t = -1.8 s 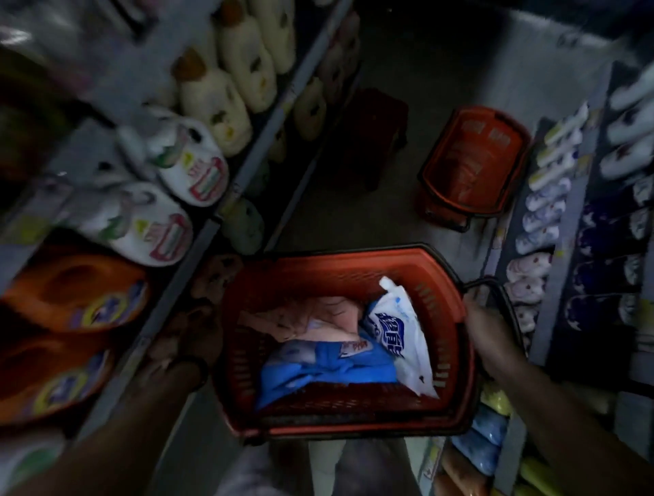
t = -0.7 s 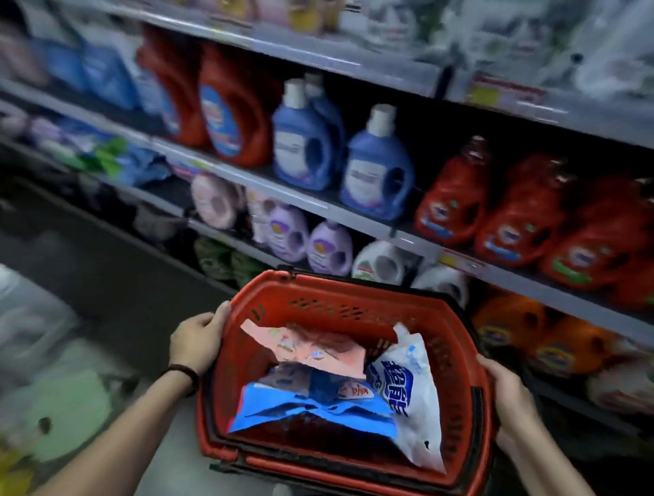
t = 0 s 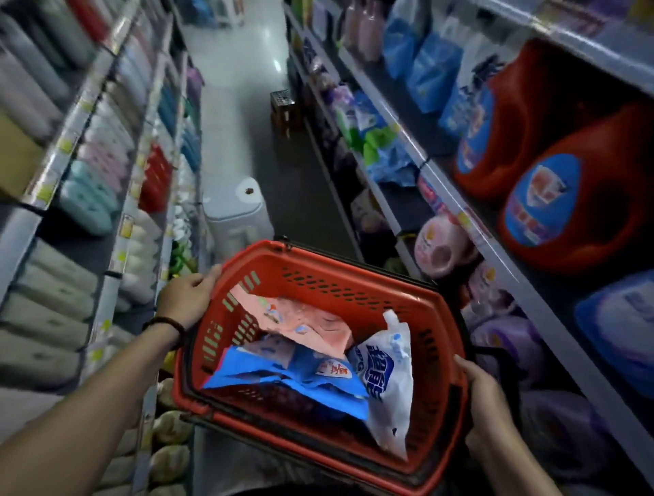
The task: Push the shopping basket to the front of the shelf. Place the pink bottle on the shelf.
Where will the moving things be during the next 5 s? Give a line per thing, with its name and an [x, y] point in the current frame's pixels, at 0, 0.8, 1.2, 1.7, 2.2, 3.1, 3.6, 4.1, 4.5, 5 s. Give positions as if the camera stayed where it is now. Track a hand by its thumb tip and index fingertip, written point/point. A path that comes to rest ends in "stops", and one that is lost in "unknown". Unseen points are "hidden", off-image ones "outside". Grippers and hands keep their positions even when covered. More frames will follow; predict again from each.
red shopping basket: [322, 363] [267, 189] [276, 137] [280, 111] [300, 108] hidden hidden [310, 193] [310, 193] hidden
left hand: [220, 264]/[211, 298] [188, 156]/[188, 183] [206, 104]/[205, 128] [241, 76]/[235, 93] [281, 62]/[271, 79] unknown
right hand: [447, 357]/[435, 364] [341, 156]/[340, 170] [338, 117]/[337, 127] [333, 112]/[330, 119] [352, 131]/[348, 141] unknown

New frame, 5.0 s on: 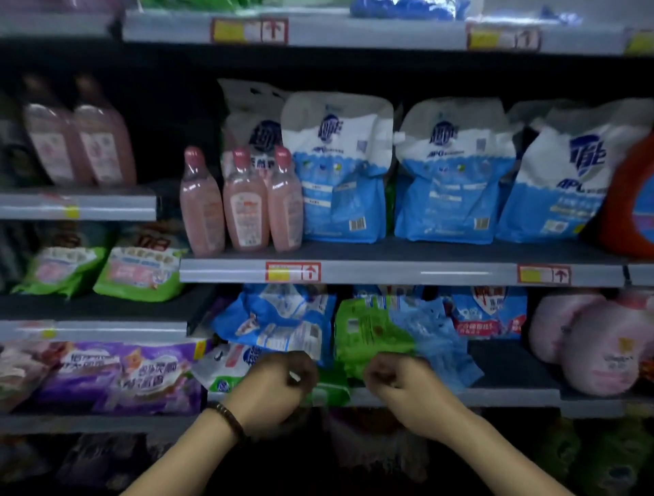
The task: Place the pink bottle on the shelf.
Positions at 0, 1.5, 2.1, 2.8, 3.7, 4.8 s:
pink bottle: [201, 207] [130, 137] [48, 139] [18, 133] stops
pink bottle: [245, 205] [245, 205] [245, 205] [245, 205] [232, 206] [89, 127]
left hand: [313, 377]/[313, 384] [112, 117]/[83, 77] [65, 173]/[25, 121] [52, 171]/[10, 127] [246, 226]/[215, 185] [108, 155]/[38, 102]
right hand: [369, 382]/[365, 386] [128, 136]/[139, 123] [49, 143]/[75, 131] [50, 152]/[53, 139] [219, 171]/[221, 155] [101, 144]/[110, 132]

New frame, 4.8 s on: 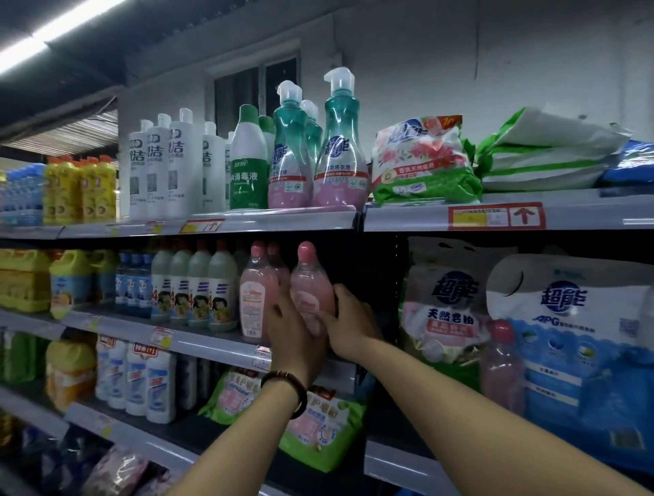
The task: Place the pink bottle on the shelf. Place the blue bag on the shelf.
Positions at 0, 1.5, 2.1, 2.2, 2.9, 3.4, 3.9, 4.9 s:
pink bottle: [311, 291] [300, 299] [300, 299] [300, 299] [300, 299] [300, 299] [300, 299] hidden
pink bottle: [502, 373] [510, 382] [427, 332] [409, 317] [346, 299] [343, 300] [342, 306] [342, 306]
blue and white detergent pouch: [577, 353] [577, 353] [577, 353] [577, 353] [577, 353] [577, 353] [577, 353] [544, 344]
left hand: [321, 319]/[283, 276] [526, 407]/[500, 384] [424, 344]/[412, 322] [408, 332]/[390, 308] [345, 357]/[333, 332] [351, 368]/[332, 323] [436, 402]/[423, 366] [575, 419]/[526, 360]
right hand: [317, 308]/[324, 295] [527, 381]/[534, 368] [435, 372]/[433, 339] [410, 356]/[416, 324] [338, 327]/[356, 314] [337, 333]/[356, 321] [424, 377]/[427, 364] [622, 434]/[634, 377]

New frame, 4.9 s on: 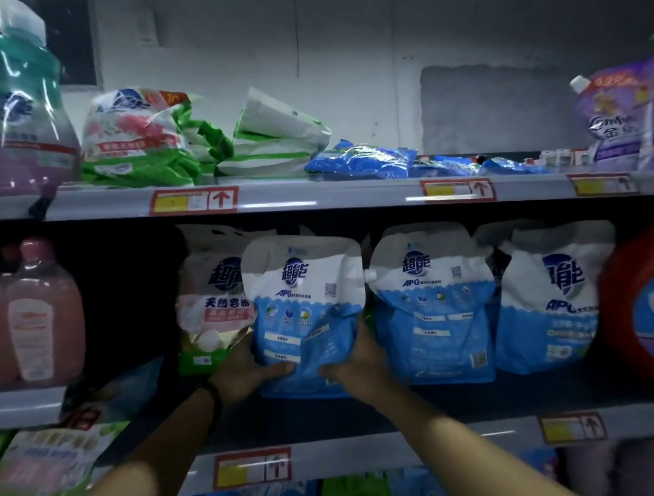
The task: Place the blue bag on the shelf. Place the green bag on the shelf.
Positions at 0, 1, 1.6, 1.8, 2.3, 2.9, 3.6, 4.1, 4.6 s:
blue and white detergent pouch: [305, 312] [427, 319] [535, 308] [549, 305] [561, 302] stops
left hand: [296, 372]/[275, 331] [425, 383]/[414, 353] [567, 354]/[534, 339] [576, 352]/[518, 327] [522, 400]/[526, 401] outside outside outside outside
right hand: [328, 373]/[339, 327] [474, 362]/[484, 327] [609, 345]/[601, 321] [627, 346]/[628, 334] [577, 399]/[586, 399] outside outside outside outside

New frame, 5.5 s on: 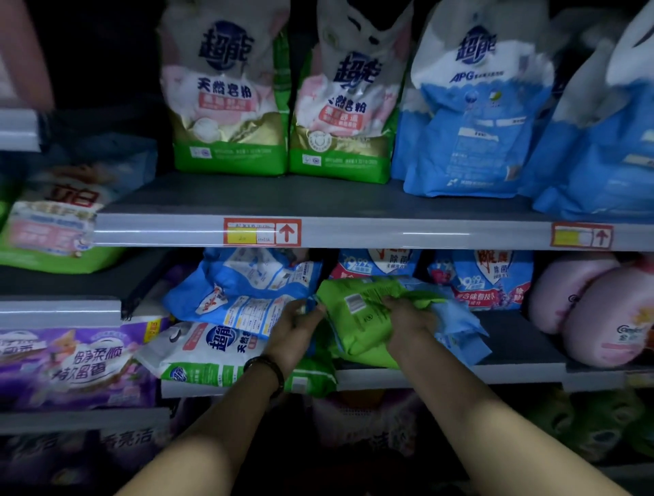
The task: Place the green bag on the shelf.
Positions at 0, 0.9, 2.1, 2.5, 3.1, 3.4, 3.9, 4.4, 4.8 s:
green and light blue bag: [386, 312] [72, 425] [9, 226] [25, 219] [29, 231] stops
green and light blue bag: [434, 346] [434, 346] [434, 346] [434, 346] [434, 346] [434, 346] [410, 331] [422, 324] [434, 348]
left hand: [325, 306]/[314, 299] [5, 441]/[65, 409] [35, 262]/[8, 218] [53, 258]/[26, 220] [167, 324]/[166, 300] [323, 382]/[327, 353] [377, 368]/[379, 323] [396, 323]/[395, 315] [443, 376]/[437, 372]
right hand: [376, 293]/[391, 297] [122, 395]/[143, 367] [49, 202]/[89, 196] [64, 225]/[104, 221] [198, 315]/[193, 317] [353, 347]/[352, 347] [417, 365]/[416, 376] [427, 325]/[418, 344] [438, 347]/[441, 354]

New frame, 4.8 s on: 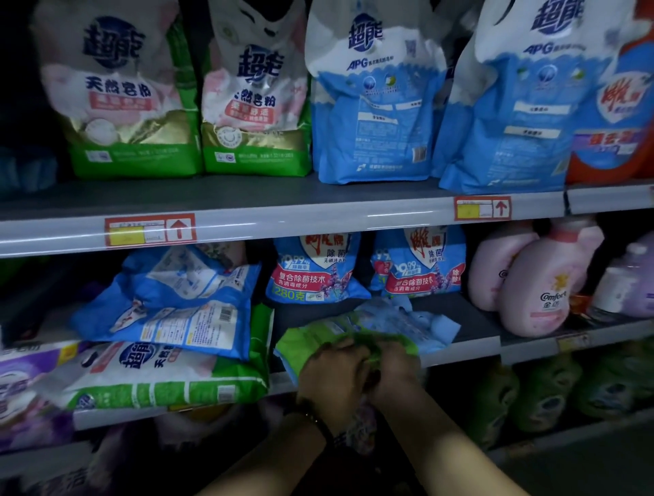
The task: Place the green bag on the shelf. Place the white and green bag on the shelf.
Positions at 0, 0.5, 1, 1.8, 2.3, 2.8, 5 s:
green and light blue bag: [363, 335] [326, 361] [74, 465] outside outside outside hidden
left hand: [369, 362]/[365, 359] [271, 336]/[271, 341] [14, 467]/[16, 434] outside outside outside [209, 372]/[194, 377]
right hand: [369, 334]/[376, 342] [357, 345]/[354, 319] [71, 470]/[96, 421] outside outside outside [224, 303]/[233, 308]

